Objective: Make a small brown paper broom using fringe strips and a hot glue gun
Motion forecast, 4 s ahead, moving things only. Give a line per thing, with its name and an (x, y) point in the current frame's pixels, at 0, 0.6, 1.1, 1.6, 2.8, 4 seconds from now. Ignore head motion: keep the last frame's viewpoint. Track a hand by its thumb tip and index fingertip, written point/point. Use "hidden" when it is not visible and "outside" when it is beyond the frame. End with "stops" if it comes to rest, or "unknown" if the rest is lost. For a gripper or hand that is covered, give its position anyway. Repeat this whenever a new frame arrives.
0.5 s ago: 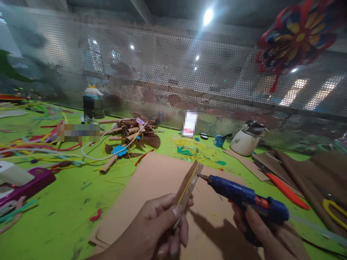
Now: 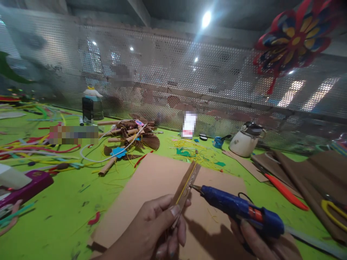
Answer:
blue hot glue gun: hidden (250, 198) (251, 196) hidden (218, 199) (218, 199)
folded brown paper strip with yellow string: (184, 194) (186, 194) (188, 195) (186, 193) (195, 227) (191, 248)
left hand: (185, 204)/(191, 205) (188, 207)/(193, 207) (190, 210)/(193, 214) (188, 206)/(191, 209) (190, 242)/(196, 254) (189, 207)/outside

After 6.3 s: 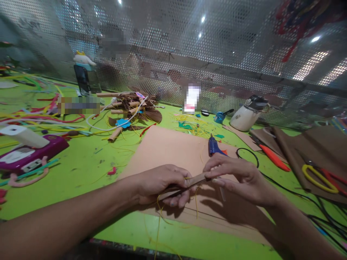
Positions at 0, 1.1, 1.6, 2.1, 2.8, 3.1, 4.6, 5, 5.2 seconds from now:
folded brown paper strip with yellow string: (186, 185) (190, 187) (188, 188) (186, 188) (188, 183) (191, 177) (194, 177) (193, 174) (192, 172)
left hand: (188, 188)/(195, 193) (188, 200)/(201, 194) (187, 200)/(199, 197) (185, 195)/(199, 193) (196, 178)/(195, 193) (197, 178)/(195, 188) (199, 177)/(193, 188) (197, 181)/(191, 190) (196, 177)/(190, 187)
right hand: (218, 183)/(208, 179) (219, 179)/(211, 179) (202, 205)/(189, 202) (211, 195)/(194, 186) (209, 192)/(196, 190) (209, 166)/(203, 161) (194, 179)/(193, 157) (196, 177)/(192, 158) (198, 168)/(192, 160)

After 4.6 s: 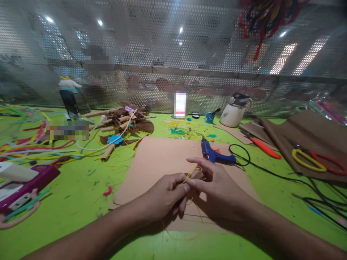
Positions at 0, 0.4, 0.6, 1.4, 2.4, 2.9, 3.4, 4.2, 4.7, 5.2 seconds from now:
blue hot glue gun: (211, 154) (211, 154) (211, 154) (211, 154) (211, 154) (212, 160) (217, 152) (218, 178) (219, 178) (220, 180)
folded brown paper strip with yellow string: (190, 183) (189, 179) (188, 178) (190, 199) (161, 145) (167, 149) (170, 155) (177, 171) (178, 174) (178, 176)
left hand: (194, 182)/(191, 194) (193, 186)/(189, 196) (191, 183)/(188, 193) (197, 197)/(201, 198) (161, 144)/(168, 145) (166, 148)/(173, 149) (169, 154)/(176, 156) (178, 164)/(184, 168) (179, 167)/(185, 171) (179, 169)/(185, 174)
right hand: (190, 185)/(187, 162) (192, 183)/(186, 163) (191, 173)/(187, 165) (197, 165)/(188, 156) (176, 223)/(188, 239) (224, 157)/(219, 158) (221, 158)/(219, 151) (217, 180)/(221, 188) (216, 174)/(225, 186) (215, 179)/(221, 191)

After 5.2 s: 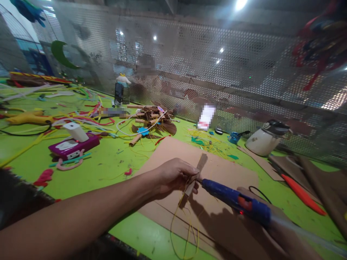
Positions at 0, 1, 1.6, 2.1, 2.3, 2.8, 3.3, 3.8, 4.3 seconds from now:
blue hot glue gun: (239, 201) (240, 202) (238, 206) (239, 202) (238, 203) (236, 205) (234, 210) (231, 217) (239, 221)
right hand: (233, 199)/(236, 214) (235, 205)/(237, 220) (238, 217)/(244, 228) (245, 219)/(237, 206) (243, 221)/(236, 210) (244, 227)/(235, 217) (242, 229)/(233, 218) (238, 230)/(231, 223) (248, 232)/(240, 226)

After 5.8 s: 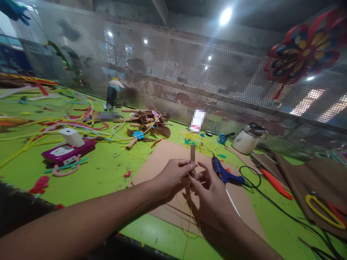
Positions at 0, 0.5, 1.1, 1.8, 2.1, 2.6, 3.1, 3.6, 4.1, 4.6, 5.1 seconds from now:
left hand: (198, 166)/(197, 172) (196, 166)/(193, 171) (202, 180)/(200, 170) (201, 174)/(199, 170) (200, 174)/(196, 170) (197, 169)/(195, 170) (199, 168)/(194, 170) (198, 167)/(195, 170) (199, 169)/(197, 173) (198, 169)/(198, 172) (199, 167)/(198, 170)
right hand: (190, 177)/(195, 164) (192, 177)/(196, 165) (196, 176)/(199, 164) (194, 178)/(195, 166) (192, 180)/(195, 167) (191, 182)/(194, 168) (191, 180)/(195, 167) (193, 177)/(196, 165) (193, 176)/(194, 166) (194, 176)/(193, 166) (201, 174)/(198, 165)

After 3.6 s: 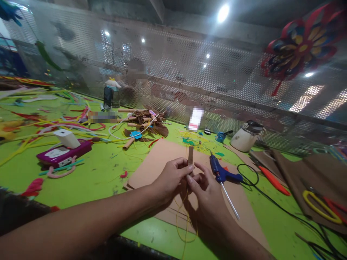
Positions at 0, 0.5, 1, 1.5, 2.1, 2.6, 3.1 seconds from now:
left hand: (195, 166)/(192, 169) (196, 168)/(194, 172) (195, 168)/(195, 171) (196, 166)/(195, 169) (195, 167)/(191, 174) (191, 160)/(189, 162) (187, 158)/(193, 161)
right hand: (190, 176)/(194, 164) (190, 175)/(192, 165) (191, 175)/(191, 165) (198, 173)/(196, 164) (189, 176)/(189, 162) (197, 173)/(193, 164) (205, 175)/(199, 170)

